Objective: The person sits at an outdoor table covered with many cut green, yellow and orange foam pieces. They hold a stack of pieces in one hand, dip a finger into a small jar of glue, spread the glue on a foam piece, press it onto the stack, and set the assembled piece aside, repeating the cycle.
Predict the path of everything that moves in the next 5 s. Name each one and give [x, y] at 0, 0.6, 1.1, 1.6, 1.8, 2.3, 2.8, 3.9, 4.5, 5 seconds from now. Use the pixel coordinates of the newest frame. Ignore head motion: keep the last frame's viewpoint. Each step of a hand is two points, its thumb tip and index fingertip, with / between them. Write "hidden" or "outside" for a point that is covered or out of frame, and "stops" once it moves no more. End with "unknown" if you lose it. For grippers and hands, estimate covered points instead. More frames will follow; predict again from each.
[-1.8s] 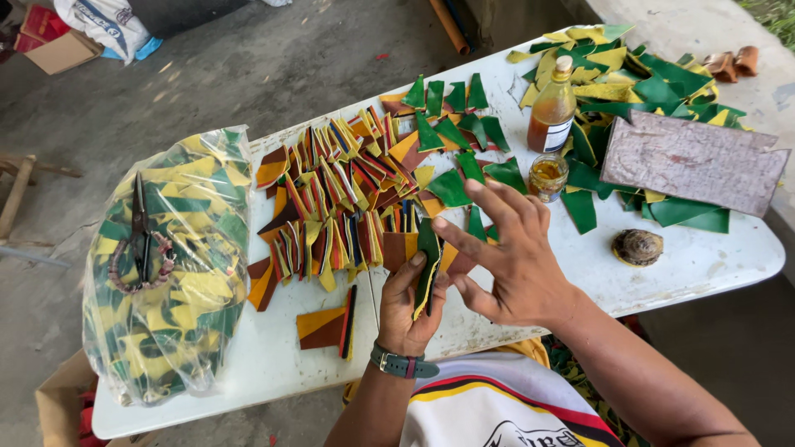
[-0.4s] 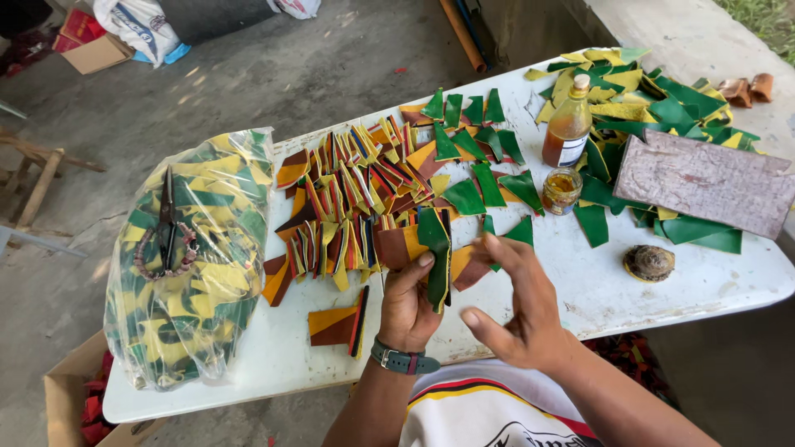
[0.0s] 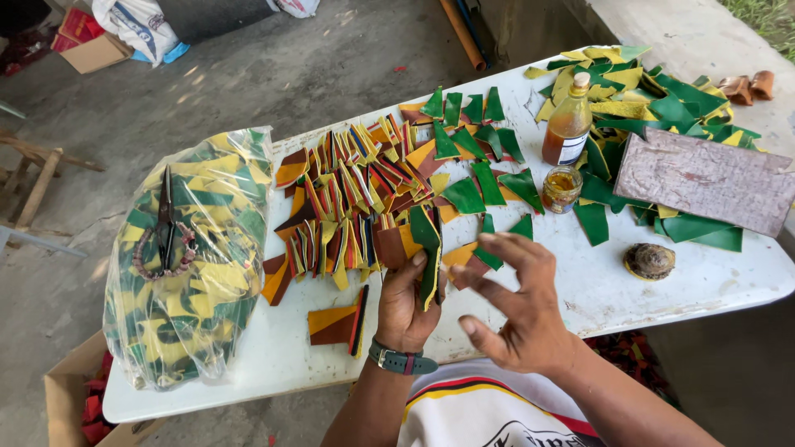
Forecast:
green, orange and brown foam stack: [414, 248] [414, 249] [414, 254] [410, 264] [414, 266] [417, 254] [428, 246] [420, 245] stops
left hand: [420, 256]/[420, 240] [426, 262]/[415, 228] [439, 271]/[419, 234] [429, 281]/[411, 247] [426, 286]/[414, 253] [429, 279]/[419, 246] [440, 270]/[432, 240] stops
right hand: [456, 319]/[455, 270] [460, 278]/[481, 214] [465, 275]/[484, 214] [548, 217]/[565, 170] [561, 229]/[562, 187] [580, 235]/[578, 199] [496, 299]/[485, 250] [558, 253]/[548, 216] [477, 340]/[454, 305] [481, 317]/[463, 271]

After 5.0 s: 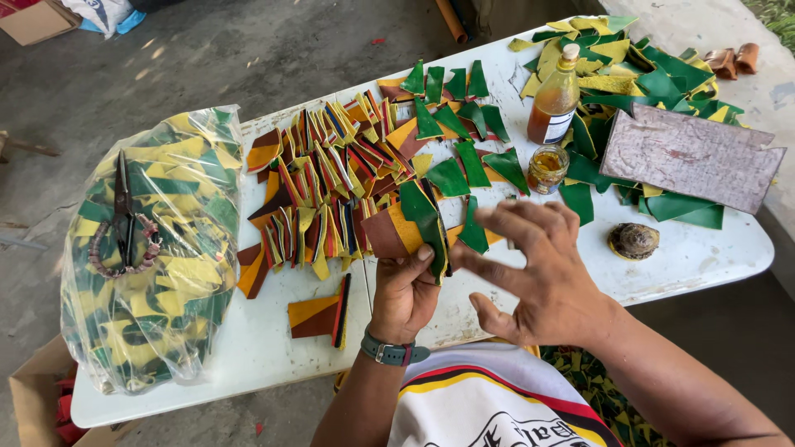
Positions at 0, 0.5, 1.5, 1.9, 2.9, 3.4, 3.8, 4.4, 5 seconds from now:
left hand: [425, 251]/[418, 226] [424, 250]/[418, 224] [422, 252]/[421, 226] [425, 264]/[427, 233] [412, 261]/[409, 234] [423, 253]/[425, 230] [426, 262]/[430, 239] [426, 252]/[425, 228] [431, 260]/[428, 230]
right hand: [474, 300]/[456, 256] [463, 331]/[446, 281] [460, 296]/[446, 250] [469, 296]/[456, 255] [538, 195]/[537, 164] [477, 331]/[446, 263] [479, 296]/[459, 251] [471, 350]/[441, 299] [476, 315]/[458, 255]

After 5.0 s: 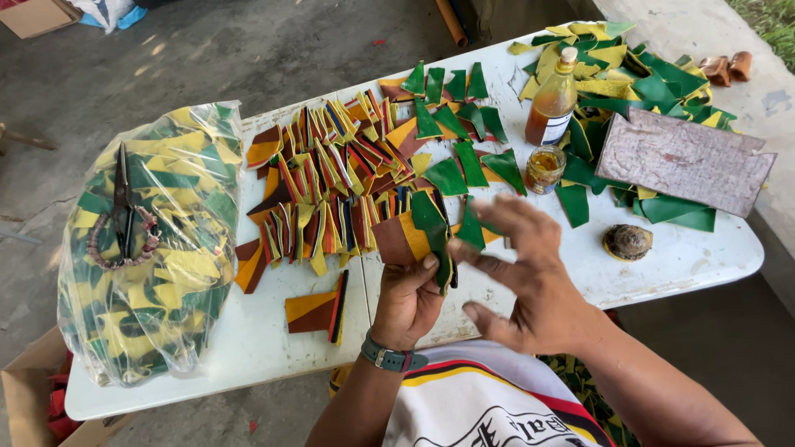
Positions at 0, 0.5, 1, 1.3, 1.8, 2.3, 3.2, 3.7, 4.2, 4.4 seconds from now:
green, orange and brown foam stack: [417, 236] [427, 246] [429, 254] [427, 253] [428, 252] [441, 281] [440, 309] [440, 262] [431, 253] [431, 253]
left hand: [430, 259]/[428, 229] [428, 270]/[435, 245] [434, 280]/[438, 246] [434, 279]/[435, 246] [435, 275]/[433, 241] [458, 302]/[450, 266] [434, 295]/[431, 289] [442, 244]/[435, 239] [429, 238]/[419, 225] [307, 268]/[298, 259]
right hand: [474, 313]/[457, 254] [466, 309]/[456, 255] [486, 308]/[471, 240] [476, 314]/[465, 248] [478, 291]/[469, 223] [461, 288]/[482, 210] [490, 281]/[522, 204] [529, 261]/[557, 214] [529, 262]/[546, 220] [533, 257]/[550, 217]

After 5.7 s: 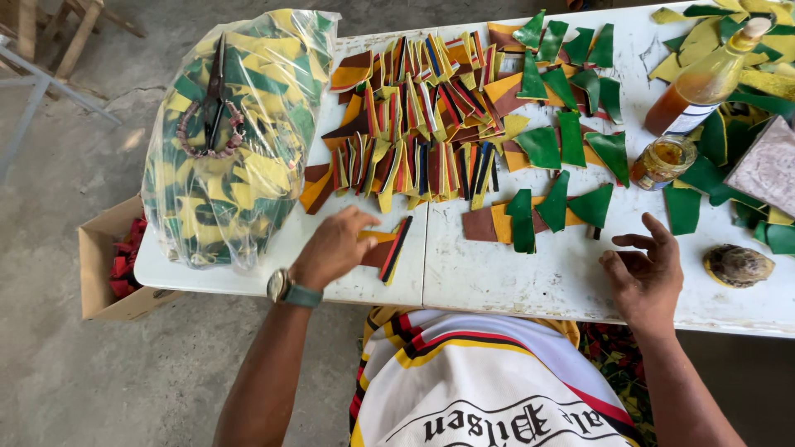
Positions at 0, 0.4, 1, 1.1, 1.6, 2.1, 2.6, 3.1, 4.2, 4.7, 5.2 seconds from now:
orange and brown foam stack with green triangle: [383, 250] [380, 251] [388, 261] [401, 259] [437, 228] [453, 285] [428, 248] [516, 215] [487, 220] [486, 222] [486, 231]
left hand: [374, 243]/[376, 225] [403, 293]/[391, 264] [382, 277]/[389, 265] [379, 263]/[370, 245] [454, 245]/[451, 226] [433, 295]/[435, 284] [439, 276]/[440, 255] [521, 249]/[519, 208] [475, 221]/[482, 213] [474, 225]/[481, 217] [469, 236]/[477, 216]
right hand: [610, 257]/[647, 219] [615, 259]/[650, 226] [410, 276]/[404, 215] [425, 267]/[433, 201] [467, 236]/[488, 191] [655, 193]/[664, 155] [660, 195]/[669, 157] [537, 237]/[577, 162] [535, 247]/[541, 186] [530, 277]/[527, 227] [644, 197]/[657, 158]

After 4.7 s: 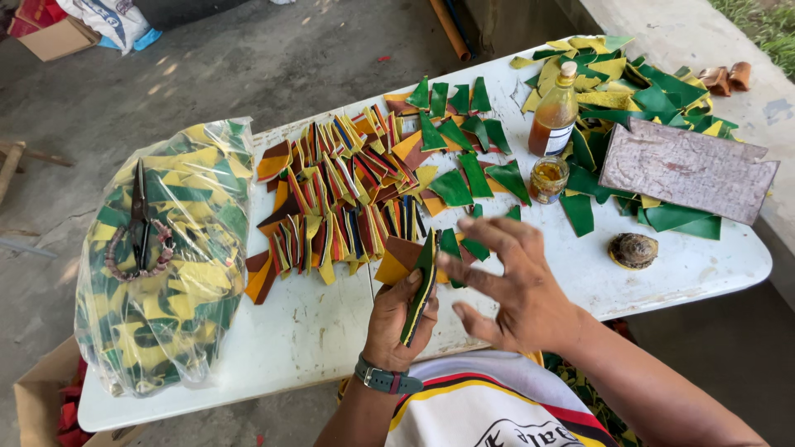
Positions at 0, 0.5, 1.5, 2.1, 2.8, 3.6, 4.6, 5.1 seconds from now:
orange and brown foam stack with green triangle: [411, 276] [413, 285] [430, 256] [429, 263] [418, 255] [418, 258] [425, 241] [425, 248]
left hand: [412, 275]/[417, 265] [413, 285]/[416, 264] [430, 259]/[436, 243] [430, 263]/[439, 248] [421, 255]/[427, 240] [416, 259]/[426, 246] [421, 237]/[436, 227] [421, 250]/[434, 240]
right hand: [463, 315]/[444, 273] [550, 211]/[550, 177] [485, 320]/[469, 253] [481, 286]/[469, 226] [521, 257]/[525, 217] [550, 210]/[535, 173] [502, 353]/[465, 308] [479, 300]/[454, 257]

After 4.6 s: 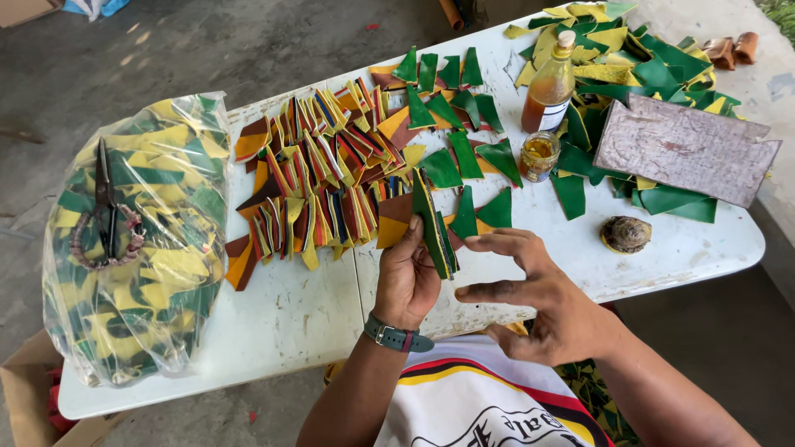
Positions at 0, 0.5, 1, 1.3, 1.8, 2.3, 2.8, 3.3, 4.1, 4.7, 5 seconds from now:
orange and brown foam stack with green triangle: [416, 223] [416, 230] [411, 231] [415, 235] [413, 235] [406, 233] [408, 237] [411, 257] [400, 274] [401, 275] [399, 281]
left hand: [412, 219]/[428, 209] [413, 232]/[425, 222] [409, 228]/[423, 220] [416, 235]/[425, 221] [414, 234]/[424, 222] [407, 233]/[416, 221] [412, 237]/[420, 223] [414, 258]/[424, 245] [413, 274]/[408, 248] [407, 277]/[412, 256] [402, 281]/[407, 264]
right hand: [494, 336]/[457, 293] [471, 283]/[446, 241] [475, 329]/[442, 291] [464, 302]/[445, 252] [474, 316]/[446, 275] [475, 374]/[443, 337] [461, 307]/[447, 254] [470, 288]/[451, 234] [489, 293]/[456, 248] [489, 306]/[472, 240] [468, 293]/[442, 239]

